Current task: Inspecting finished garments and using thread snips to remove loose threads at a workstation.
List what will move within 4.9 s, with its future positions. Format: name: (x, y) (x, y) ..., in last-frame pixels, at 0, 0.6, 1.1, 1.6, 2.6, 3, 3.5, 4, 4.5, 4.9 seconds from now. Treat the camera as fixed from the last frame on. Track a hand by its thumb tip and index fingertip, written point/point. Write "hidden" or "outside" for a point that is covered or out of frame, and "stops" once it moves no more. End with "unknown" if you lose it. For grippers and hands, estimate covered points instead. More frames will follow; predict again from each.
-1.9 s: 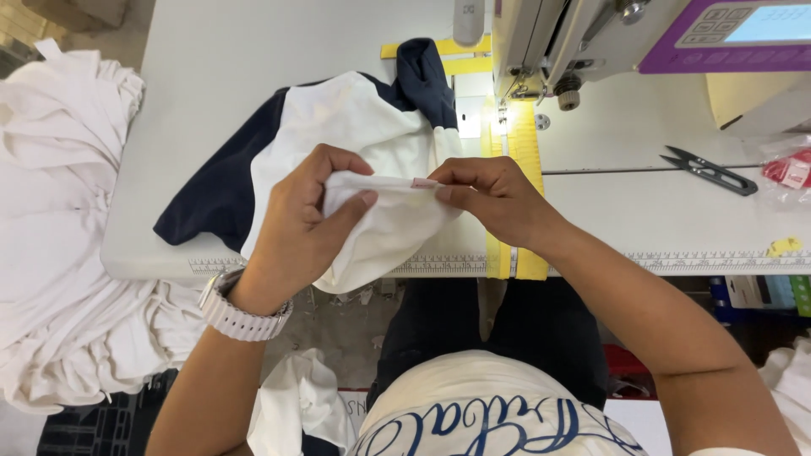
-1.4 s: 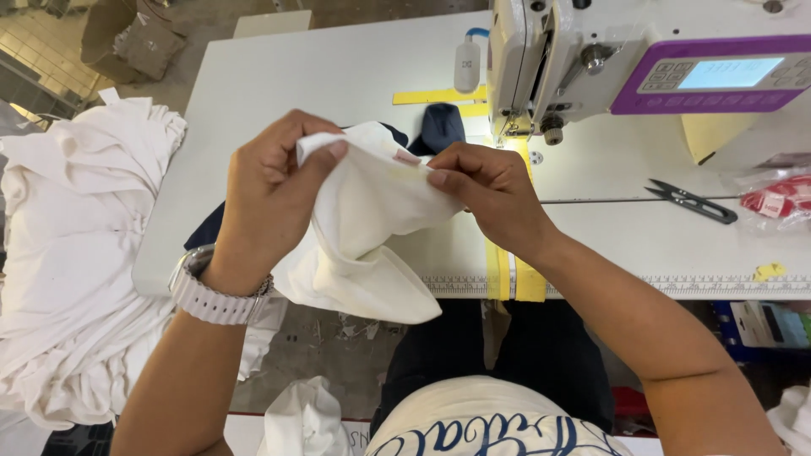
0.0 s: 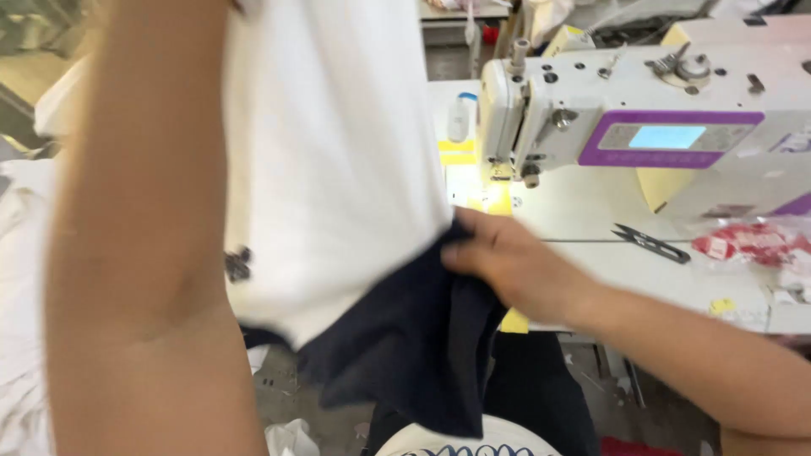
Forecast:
white and navy T-shirt: (348, 228) (380, 269) (384, 267) (383, 270) (377, 262) (374, 266) (369, 260) (376, 262) (389, 254) (395, 244)
black thread snips: (654, 244) (654, 244) (654, 244) (654, 244) (654, 244) (654, 244) (654, 244) (654, 244) (642, 245) (523, 246)
left hand: (385, 50)/(381, 44) (425, 164)/(426, 164) (415, 176)/(415, 163) (424, 195)/(416, 169) (428, 190)/(409, 181) (430, 191)/(411, 185) (424, 183)/(400, 176) (414, 175)/(408, 179) (447, 202)/(428, 200) (429, 166)/(433, 164)
right hand: (440, 259)/(416, 232) (440, 234)/(444, 206) (433, 241)/(439, 212) unknown

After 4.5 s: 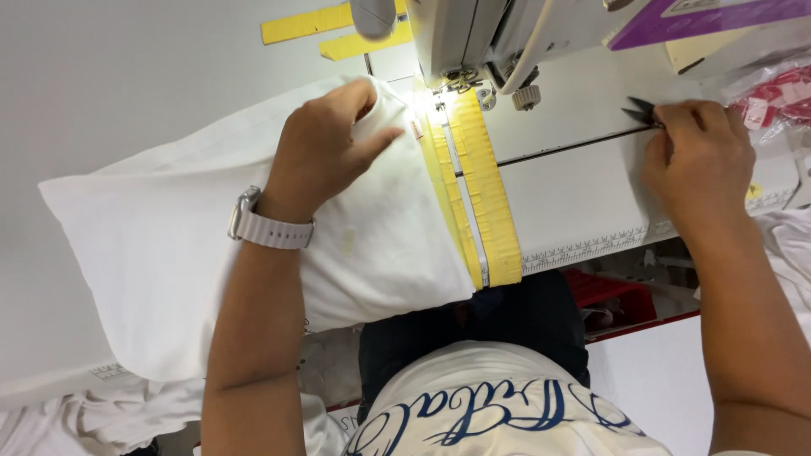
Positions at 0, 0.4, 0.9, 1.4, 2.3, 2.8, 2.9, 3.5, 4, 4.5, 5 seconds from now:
white and navy T-shirt: (317, 234) (321, 228) (317, 232) (281, 236) (245, 318) (245, 235) (249, 223) (291, 252) (285, 254) stops
black thread snips: (656, 118) (509, 180) (430, 141) (391, 302) (355, 173) (434, 188) (447, 193) (470, 275) (488, 349) (455, 322) (454, 318)
left hand: (382, 124)/(351, 132) (334, 76)/(340, 65) (376, 134)/(357, 86) (272, 81)/(261, 50) (191, 265)/(140, 231) (318, 273)/(304, 259) (331, 269)/(323, 253) (408, 282)/(413, 272) (397, 273)/(403, 260) (404, 281)/(409, 272) (407, 283)/(412, 277)
right hand: (667, 128)/(660, 108) (495, 177)/(486, 158) (397, 137)/(397, 153) (384, 248)/(370, 241) (291, 208)/(311, 219) (384, 200)/(361, 186) (402, 203)/(385, 190) (430, 262)/(420, 259) (477, 323)/(425, 346) (436, 284)/(415, 331) (433, 282)/(415, 329)

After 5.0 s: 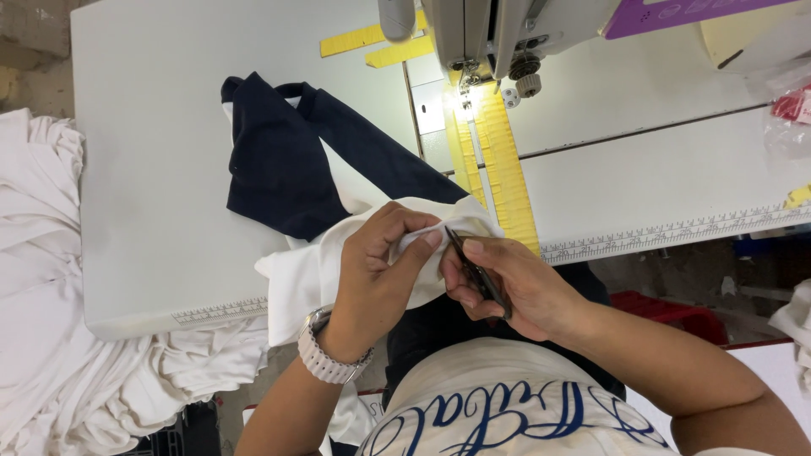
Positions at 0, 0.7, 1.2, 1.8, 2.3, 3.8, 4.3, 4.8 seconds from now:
black thread snips: (479, 271) (481, 275) (484, 254) (478, 226) (478, 230) (465, 230) (457, 231) (461, 225)
left hand: (437, 231)/(442, 228) (440, 234)/(447, 230) (443, 236)/(449, 229) (448, 236)/(451, 232) (447, 242)/(455, 238) (451, 242)/(459, 236) (453, 243)/(461, 235) (443, 235)/(444, 223)
right hand: (463, 239)/(445, 284) (465, 242)/(447, 286) (474, 245)/(471, 271) (480, 229)/(493, 221) (474, 238)/(484, 226) (477, 232)/(485, 223) (468, 234)/(477, 228) (465, 235)/(473, 224)

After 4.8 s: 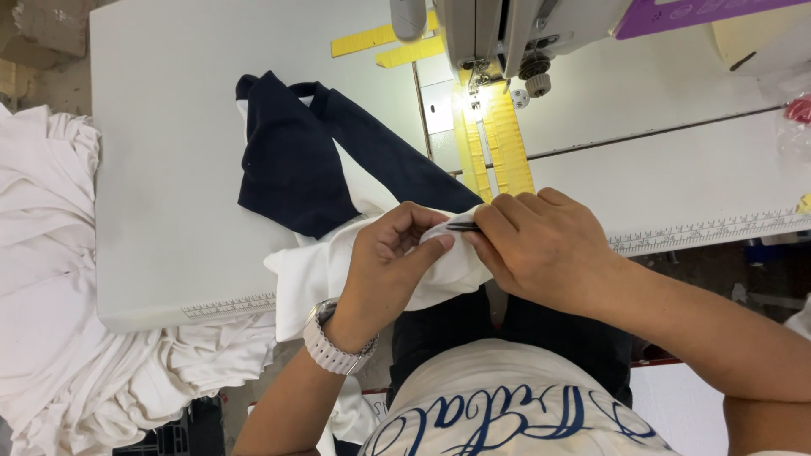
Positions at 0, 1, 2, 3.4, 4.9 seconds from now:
left hand: (450, 236)/(451, 224) (450, 232)/(448, 223) (443, 233)/(451, 223) (454, 244)/(464, 238) (444, 229)/(450, 219)

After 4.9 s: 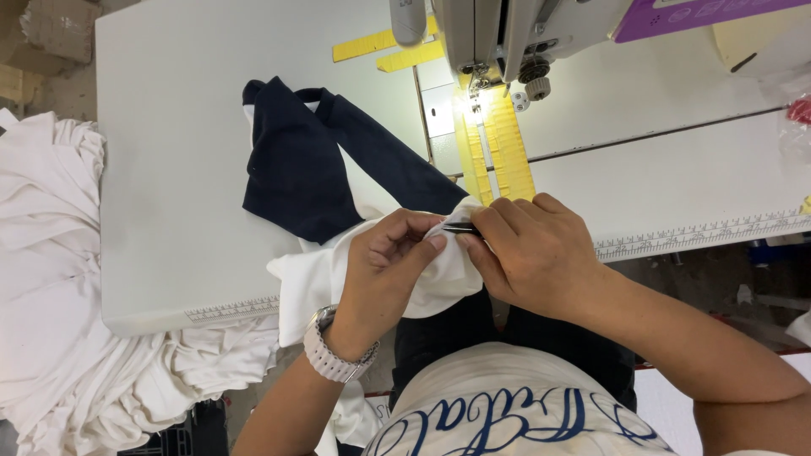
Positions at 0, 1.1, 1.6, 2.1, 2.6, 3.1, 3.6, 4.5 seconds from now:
black thread snips: (465, 228) (465, 230) (472, 230) (469, 231) (481, 228) stops
right hand: (465, 238)/(475, 226) (469, 236)/(477, 223) (473, 239)/(484, 223) (472, 239)/(482, 224) (480, 240)/(492, 224) (477, 237)/(491, 222) (482, 237)/(483, 231) (483, 234)/(485, 225)

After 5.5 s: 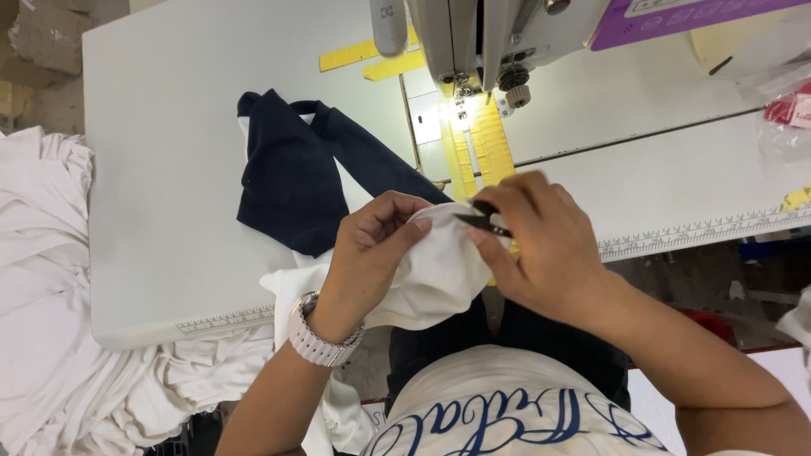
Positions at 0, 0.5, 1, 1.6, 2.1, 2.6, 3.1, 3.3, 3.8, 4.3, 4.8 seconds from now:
black thread snips: (489, 223) (464, 223) (473, 225) (464, 232) (503, 215) (492, 230) (483, 258) (479, 258) (475, 246) (477, 246) (476, 256)
left hand: (430, 221)/(438, 214) (429, 226)/(436, 221) (431, 232)/(442, 230) (443, 239)/(453, 238) (429, 222)/(441, 197) (434, 173)/(437, 152) (440, 235)/(439, 231) (433, 233)/(434, 231) (429, 245)/(431, 245) stops
right hand: (471, 227)/(480, 195) (457, 233)/(468, 211) (465, 233)/(473, 215) (466, 235)/(472, 225) (459, 214)/(457, 213) (459, 210)/(460, 212) (453, 235)/(440, 232) (448, 234)/(434, 232) (443, 230)/(433, 243) (445, 233)/(435, 245) (446, 240)/(442, 255)

